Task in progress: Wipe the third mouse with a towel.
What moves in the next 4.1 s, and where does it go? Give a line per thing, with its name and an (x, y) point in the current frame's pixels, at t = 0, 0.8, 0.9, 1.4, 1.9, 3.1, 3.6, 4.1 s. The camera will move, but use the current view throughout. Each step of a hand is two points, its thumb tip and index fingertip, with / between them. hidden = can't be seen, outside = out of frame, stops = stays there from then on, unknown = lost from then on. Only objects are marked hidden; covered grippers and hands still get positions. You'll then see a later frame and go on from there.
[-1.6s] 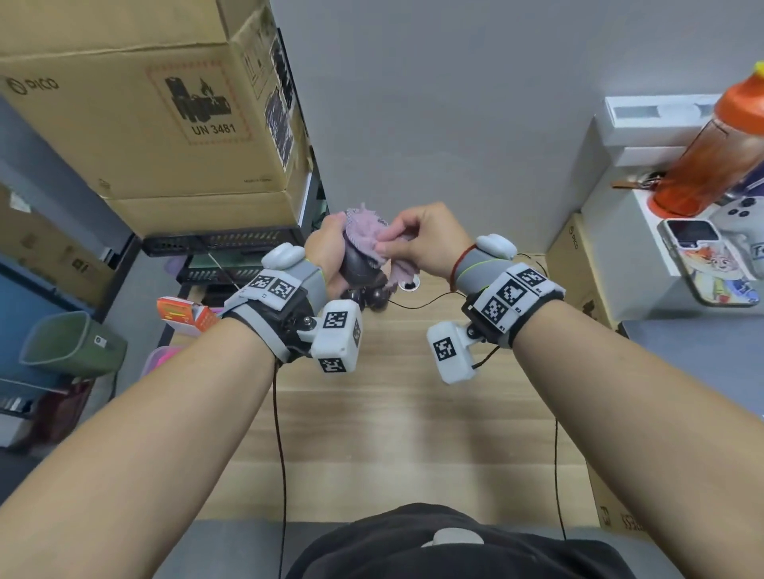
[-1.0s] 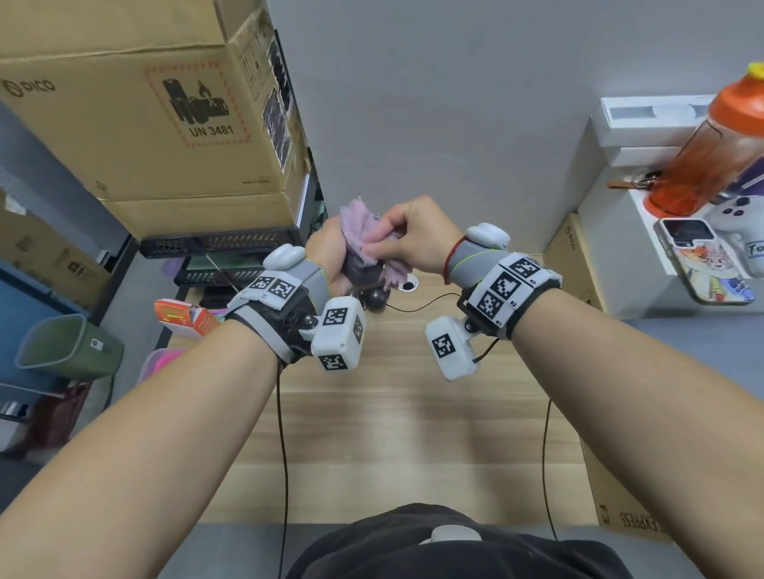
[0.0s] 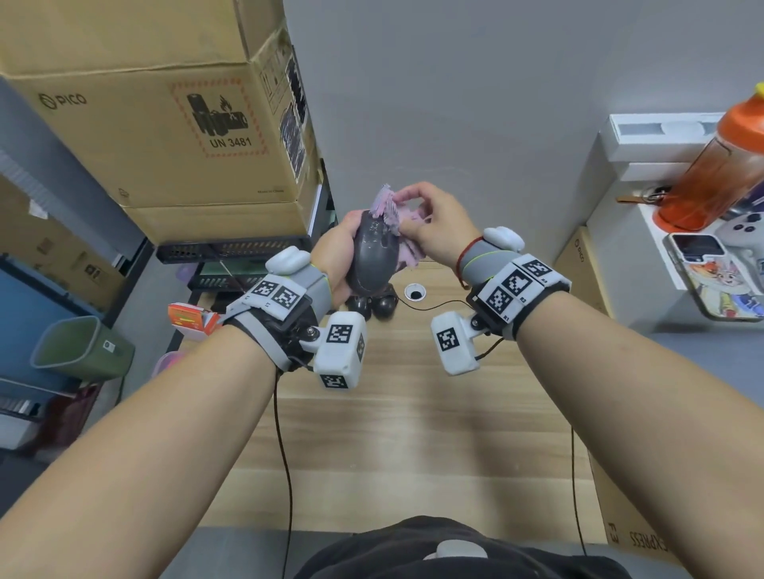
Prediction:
black wired mouse: (374, 253) (356, 252) (352, 241) (355, 244) (354, 250) (369, 260) (360, 258) (353, 257)
small pink towel: (400, 223) (356, 240) (360, 262) (363, 275) (375, 271) (386, 246) (409, 247) (380, 244)
left hand: (371, 214)/(391, 227) (341, 226)/(367, 233) (340, 217)/(371, 241) (347, 221)/(371, 243) (352, 217)/(377, 234) (351, 210)/(406, 225) (366, 216)/(360, 229) (353, 215)/(390, 235)
right hand: (402, 224)/(393, 206) (350, 262)/(353, 253) (355, 274)/(360, 262) (357, 289)/(361, 279) (365, 271)/(369, 263) (359, 229)/(381, 229) (398, 246)/(394, 220) (378, 236)/(377, 221)

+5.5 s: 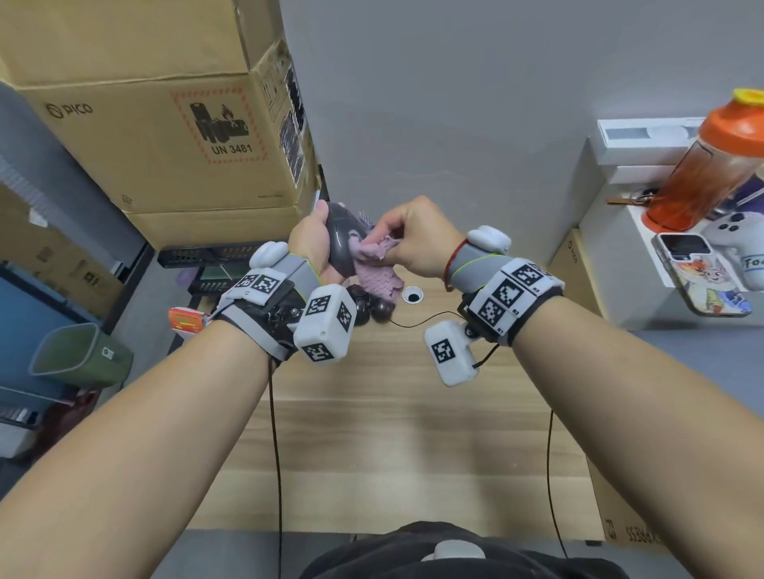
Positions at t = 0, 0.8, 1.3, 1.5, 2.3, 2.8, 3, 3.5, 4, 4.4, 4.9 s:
black wired mouse: (341, 240) (345, 238) (364, 257) (353, 260) (356, 262) (359, 271) (375, 267) (381, 267) (367, 272) (363, 277) (351, 259)
small pink towel: (376, 265) (373, 262) (391, 228) (376, 246) (378, 244) (383, 256) (390, 235) (401, 220) (394, 235) (378, 241) (388, 277)
left hand: (324, 204)/(350, 215) (331, 201)/(359, 210) (355, 202)/(378, 235) (352, 205)/(366, 228) (352, 200)/(371, 230) (336, 181)/(402, 245) (341, 183)/(419, 238) (413, 219)/(411, 247) (350, 205)/(382, 237) (321, 189)/(387, 242) (316, 191)/(370, 226)
right hand: (365, 258)/(366, 248) (360, 255)/(362, 248) (382, 222)/(383, 214) (366, 237)/(366, 229) (368, 231)/(372, 227) (373, 251)/(369, 241) (375, 227)/(376, 216) (393, 216)/(395, 211) (376, 237)/(379, 230) (363, 245)/(361, 240) (388, 273)/(364, 264)

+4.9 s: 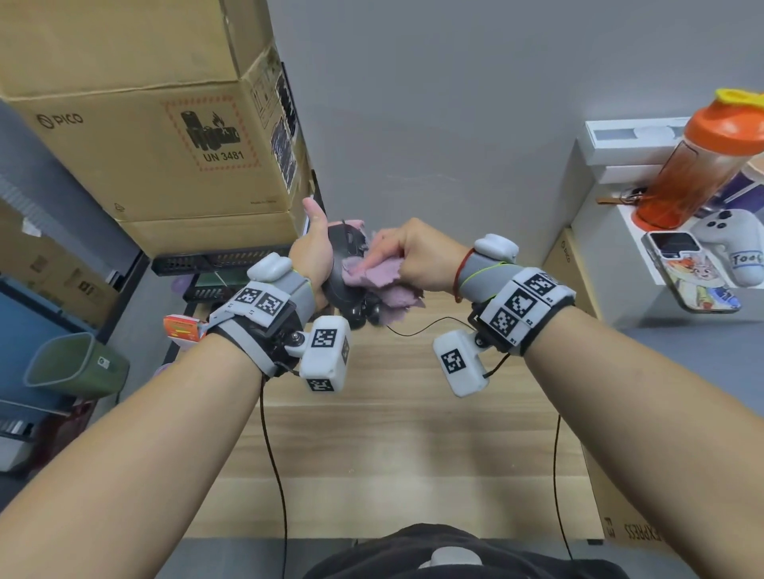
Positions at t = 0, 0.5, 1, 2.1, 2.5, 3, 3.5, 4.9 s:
black wired mouse: (343, 263) (343, 259) (345, 245) (348, 289) (332, 284) (323, 290) (354, 293) (353, 293)
small pink towel: (380, 281) (377, 277) (375, 283) (395, 250) (409, 257) (435, 257) (394, 264) (390, 266)
left hand: (306, 196)/(362, 230) (312, 209)/(355, 225) (327, 206)/(347, 232) (382, 254)/(377, 262) (366, 243)/(367, 257) (354, 236)/(355, 256) (375, 236)/(362, 269) (367, 233)/(357, 265)
right hand: (380, 277)/(356, 268) (377, 280)/(364, 268) (374, 280)/(365, 271) (385, 258)/(379, 248) (405, 257)/(421, 260) (432, 252)/(428, 244) (389, 263)/(402, 270) (381, 265)/(404, 273)

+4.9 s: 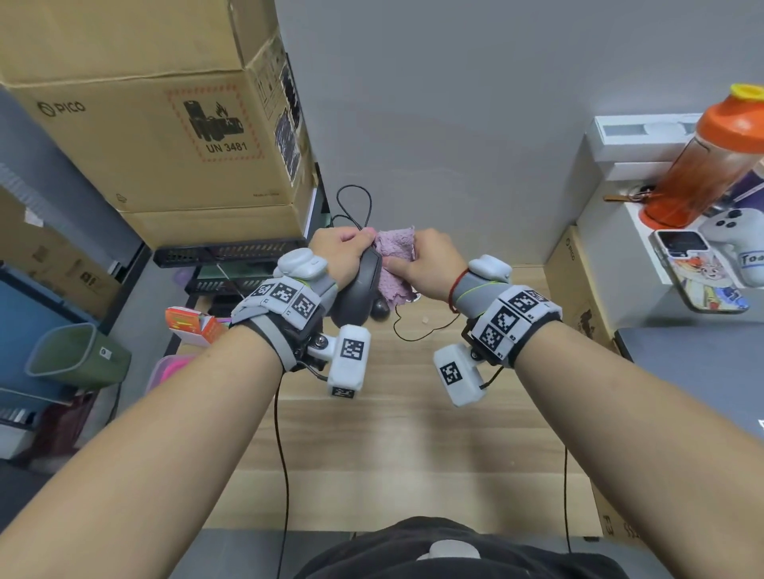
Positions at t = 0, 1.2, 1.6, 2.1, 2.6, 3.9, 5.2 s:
black wired mouse: (357, 288) (359, 286) (360, 278) (331, 261) (364, 289) (335, 261) (346, 277)
small pink towel: (395, 261) (398, 246) (396, 281) (456, 337) (413, 248) (441, 286) (378, 254)
left hand: (372, 228)/(362, 260) (378, 216)/(353, 247) (368, 215)/(378, 236) (334, 194)/(342, 219) (387, 224)/(382, 253) (341, 212)/(351, 217) (324, 230)/(341, 240)
right hand: (386, 260)/(409, 268) (389, 244)/(403, 255) (389, 276)/(411, 283) (446, 323)/(462, 332) (404, 242)/(424, 257) (435, 285)/(458, 295) (360, 270)/(364, 254)

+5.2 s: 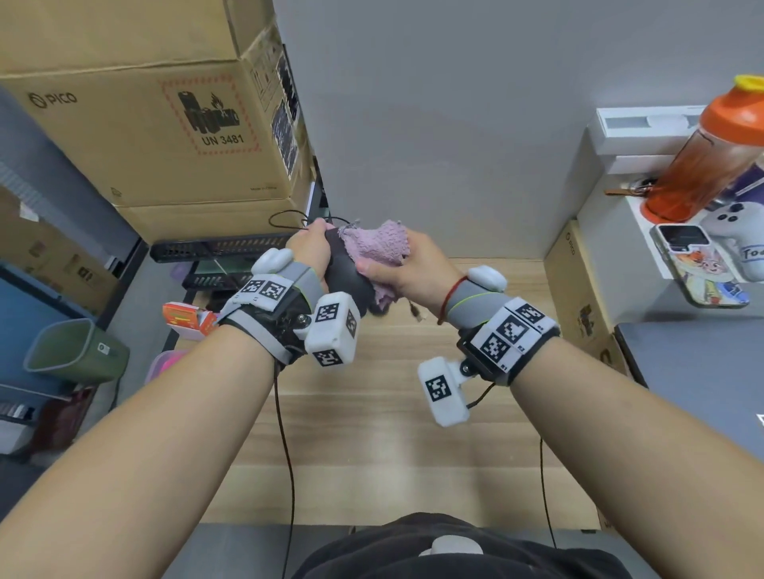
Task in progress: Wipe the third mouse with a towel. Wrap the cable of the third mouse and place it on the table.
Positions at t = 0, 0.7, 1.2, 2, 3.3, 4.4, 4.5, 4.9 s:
black wired mouse: (345, 272) (359, 279) (341, 262) (353, 283) (362, 268) (346, 300) (349, 313) (355, 321)
small pink towel: (377, 248) (367, 233) (395, 251) (361, 255) (382, 232) (440, 425) stops
left hand: (323, 224)/(339, 234) (351, 204)/(397, 223) (333, 203)/(347, 228) (357, 223)/(370, 235) (366, 215)/(379, 228) (369, 258)/(370, 267) (381, 278)/(382, 286) (413, 304)/(371, 256)
right hand: (359, 265)/(363, 249) (374, 229)/(382, 239) (402, 244)/(403, 239) (343, 250)/(343, 243) (373, 230)/(368, 229) (411, 346)/(412, 326) (405, 289)/(411, 262) (399, 274)/(383, 267)

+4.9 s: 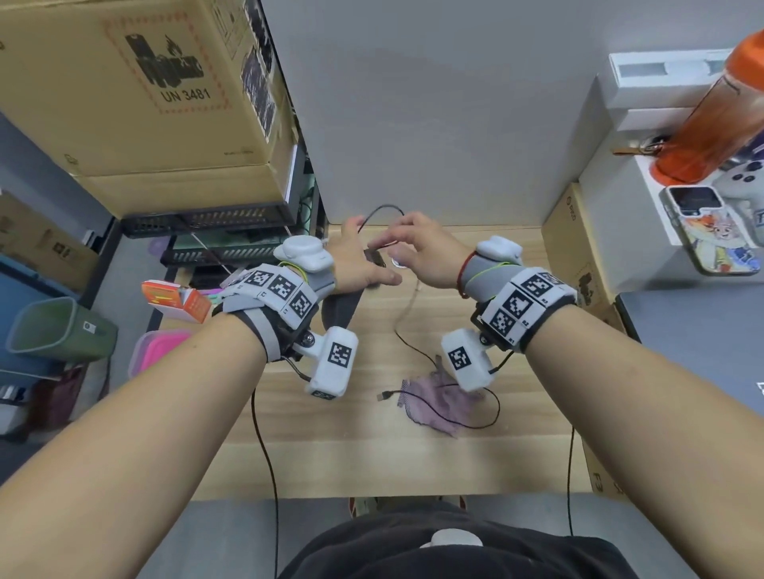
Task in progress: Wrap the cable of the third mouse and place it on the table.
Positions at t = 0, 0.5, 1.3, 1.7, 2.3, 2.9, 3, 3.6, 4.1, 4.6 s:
black wired mouse: (345, 298) (370, 233) (359, 201) (353, 226) (389, 222) (342, 209) (350, 223) (366, 173) (344, 219) (371, 180)
left hand: (407, 279)/(361, 227) (396, 264)/(377, 251) (372, 198)/(374, 200) (375, 237)/(365, 225) (398, 256)/(389, 220) (361, 239)/(332, 213) (367, 253)/(344, 222) (379, 205)/(359, 170) (363, 245)/(339, 213) (380, 208)/(364, 176)
right hand: (391, 247)/(373, 239) (413, 183)/(410, 201) (376, 236)/(380, 261) (384, 213)/(399, 228) (406, 225)/(415, 231) (375, 213)/(379, 227) (382, 196)/(386, 212) (382, 218)/(382, 240) (364, 206)/(368, 222) (389, 214)/(396, 228)

